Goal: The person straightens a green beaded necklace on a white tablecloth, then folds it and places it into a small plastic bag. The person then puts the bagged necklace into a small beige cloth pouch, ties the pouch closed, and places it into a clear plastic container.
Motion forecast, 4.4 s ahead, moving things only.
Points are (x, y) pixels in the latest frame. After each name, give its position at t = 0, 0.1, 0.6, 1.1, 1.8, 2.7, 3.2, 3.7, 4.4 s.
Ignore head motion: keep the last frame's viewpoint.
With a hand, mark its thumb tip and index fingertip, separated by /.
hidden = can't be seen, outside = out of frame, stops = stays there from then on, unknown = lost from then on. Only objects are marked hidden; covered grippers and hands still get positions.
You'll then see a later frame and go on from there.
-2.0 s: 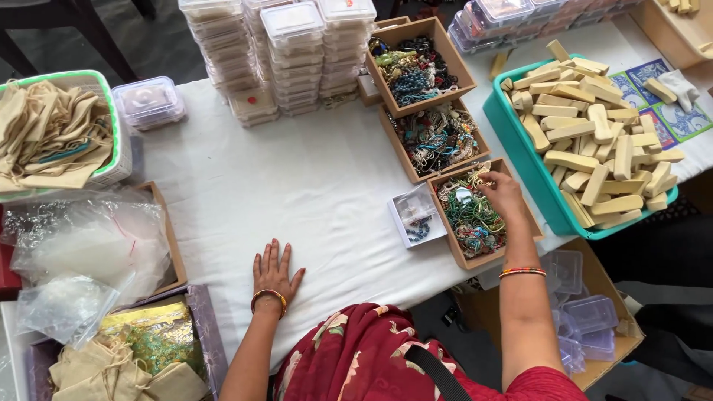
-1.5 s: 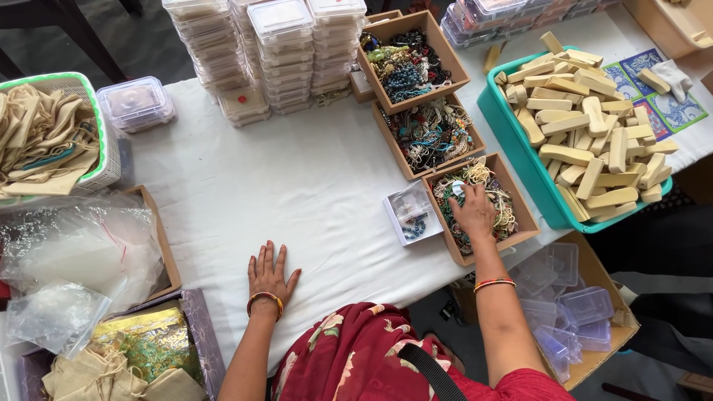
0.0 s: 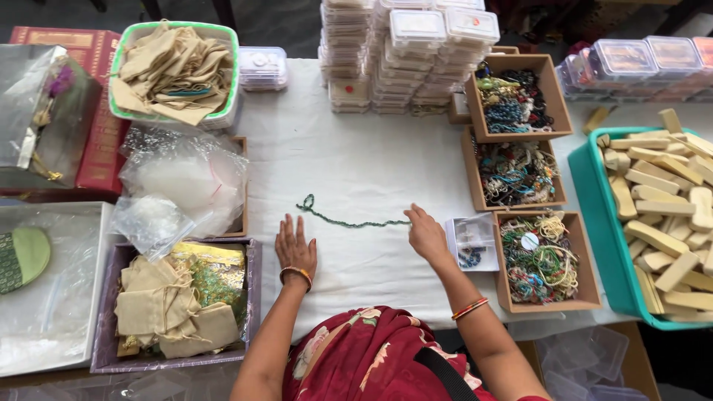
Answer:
green beaded necklace: (348, 225) (350, 227) (360, 223) (342, 214) (333, 214) (361, 203) (350, 207) (358, 204) (356, 205)
left hand: (316, 239)/(294, 216) (308, 235)/(305, 206) (304, 215)/(304, 212) (288, 219)/(290, 213) (310, 236)/(281, 213) (309, 233)/(283, 209) stops
right hand: (405, 227)/(403, 215) (419, 229)/(411, 213) (425, 222)/(417, 209) (404, 221)/(396, 211) (395, 243)/(386, 239) (314, 244)/(314, 211) (409, 198)/(419, 178) (313, 225)/(315, 195) (313, 219)/(314, 191)

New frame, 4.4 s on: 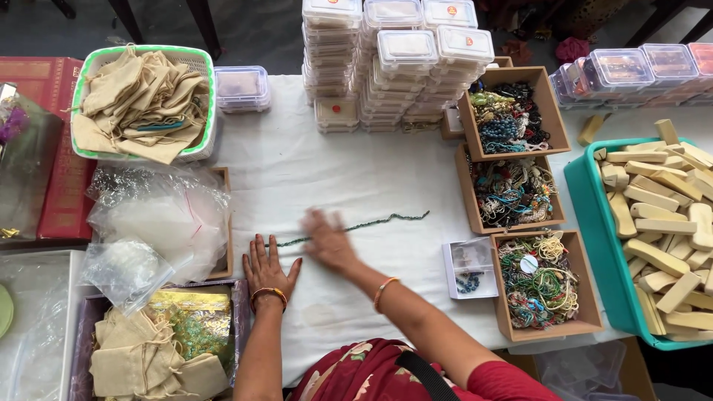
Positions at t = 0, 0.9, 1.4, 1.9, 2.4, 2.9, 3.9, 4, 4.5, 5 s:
right hand: (302, 246)/(302, 216) (424, 211)/(421, 209) (402, 218)/(397, 202) (393, 229)/(405, 204) (381, 236)/(392, 209) (345, 253)/(350, 222) (397, 227)/(414, 206) (366, 236)/(378, 210) (393, 213)/(410, 191) (345, 241)/(348, 214)

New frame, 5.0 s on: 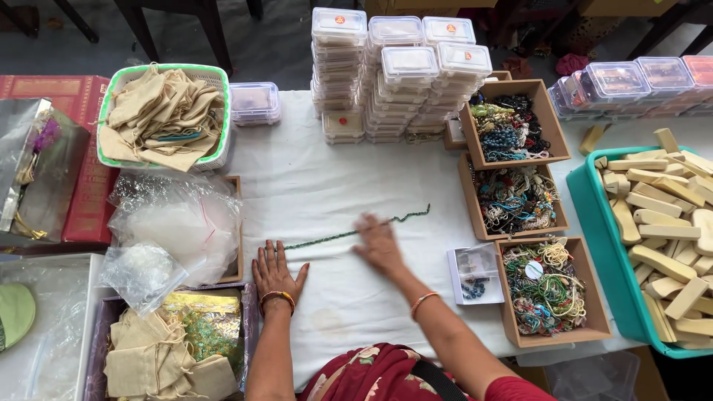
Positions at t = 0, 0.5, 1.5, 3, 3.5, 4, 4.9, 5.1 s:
green beaded necklace: (352, 233) (363, 233) (356, 233) (331, 239) (347, 237) (348, 245) (356, 245) (356, 245)
left hand: (309, 264)/(278, 239) (309, 267)/(278, 243) (308, 268)/(278, 244) (306, 266)/(278, 243) (306, 266)/(277, 242) (308, 253)/(289, 236) (327, 249)/(322, 241) (321, 240)/(320, 236)
right hand: (353, 247)/(356, 221) (324, 259)/(327, 228) (346, 255)/(346, 231) (326, 228)/(334, 204) (352, 251)/(353, 232) (346, 270)/(347, 249) (378, 264)/(386, 243) (379, 267)/(385, 248)

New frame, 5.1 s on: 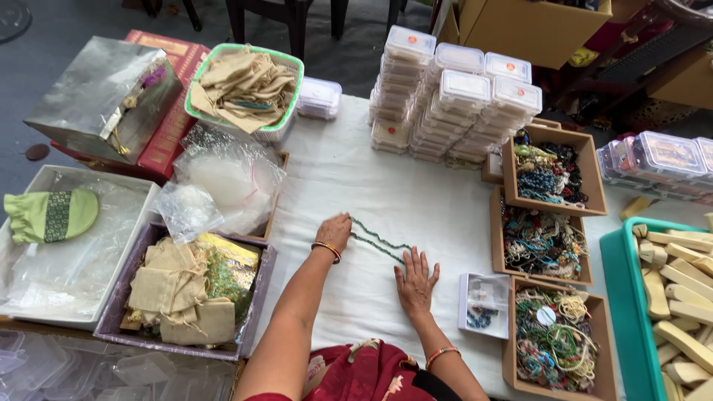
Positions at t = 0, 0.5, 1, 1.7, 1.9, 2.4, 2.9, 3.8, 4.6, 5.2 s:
green beaded necklace: (379, 242) (374, 241) (374, 254) stops
left hand: (347, 230)/(348, 225) (334, 238)/(337, 238) (338, 244)/(334, 244) (334, 242)/(336, 243) (333, 243)/(337, 240) (337, 259)/(339, 242) (334, 252)/(333, 252) stops
right hand: (395, 268)/(406, 252) (399, 259)/(411, 246) (351, 271)/(356, 241) (414, 259)/(413, 258) (414, 260)/(414, 258) (404, 267)/(409, 259) (404, 261)/(413, 254) (395, 257)/(413, 237) (346, 264)/(360, 236) (411, 259)/(416, 245)

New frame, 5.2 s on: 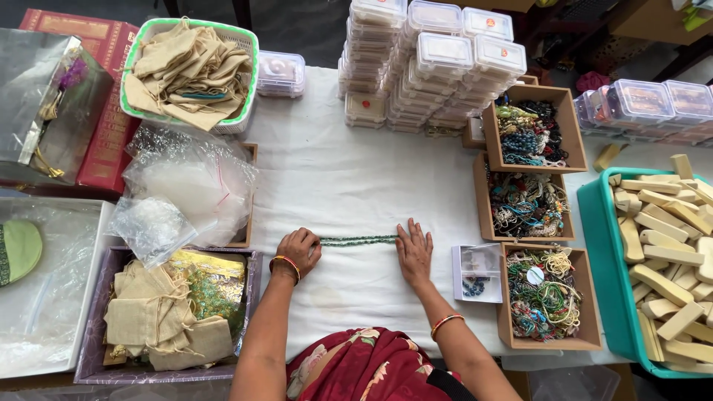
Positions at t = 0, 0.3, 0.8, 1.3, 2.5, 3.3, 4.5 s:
green beaded necklace: (358, 241) (352, 242) (373, 245) (384, 244) (381, 208) (381, 218) (378, 222)
left hand: (317, 247)/(315, 242) (322, 247)/(318, 240) (377, 254)/(375, 234) (345, 246)/(338, 253) (283, 207)/(289, 202) (335, 241)/(313, 211) (334, 241)/(312, 213)
right hand: (396, 240)/(398, 225) (385, 252)/(386, 249) (377, 247)/(373, 243) (412, 252)/(412, 241) (474, 206)/(473, 201) (352, 243)/(359, 217) (343, 236)/(352, 209)

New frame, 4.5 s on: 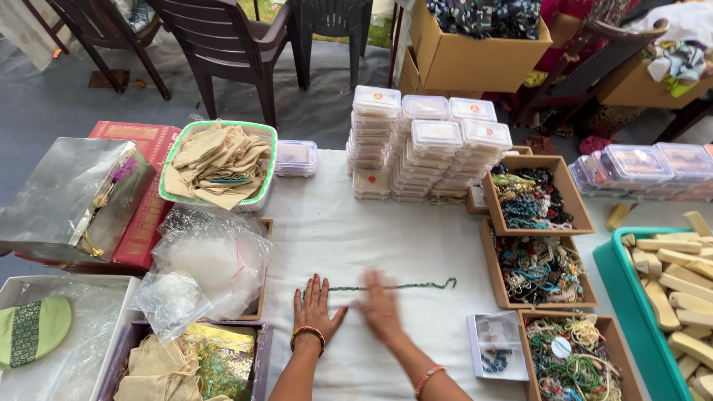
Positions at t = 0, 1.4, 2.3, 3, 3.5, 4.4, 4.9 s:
green beaded necklace: (390, 286) (391, 283) (385, 286) (387, 287) (386, 289) (375, 292) (385, 290)
left hand: (346, 308)/(325, 278) (337, 301)/(325, 276) (329, 314)/(305, 286) (330, 315)/(311, 287) (331, 318)/(313, 291) (312, 311)/(308, 306) (367, 285)/(371, 278)
right hand: (355, 302)/(364, 274) (392, 296)/(393, 276) (364, 310)/(373, 281) (348, 316)/(357, 285) (395, 288)/(413, 266) (441, 291)/(444, 289) (405, 281)/(399, 273)

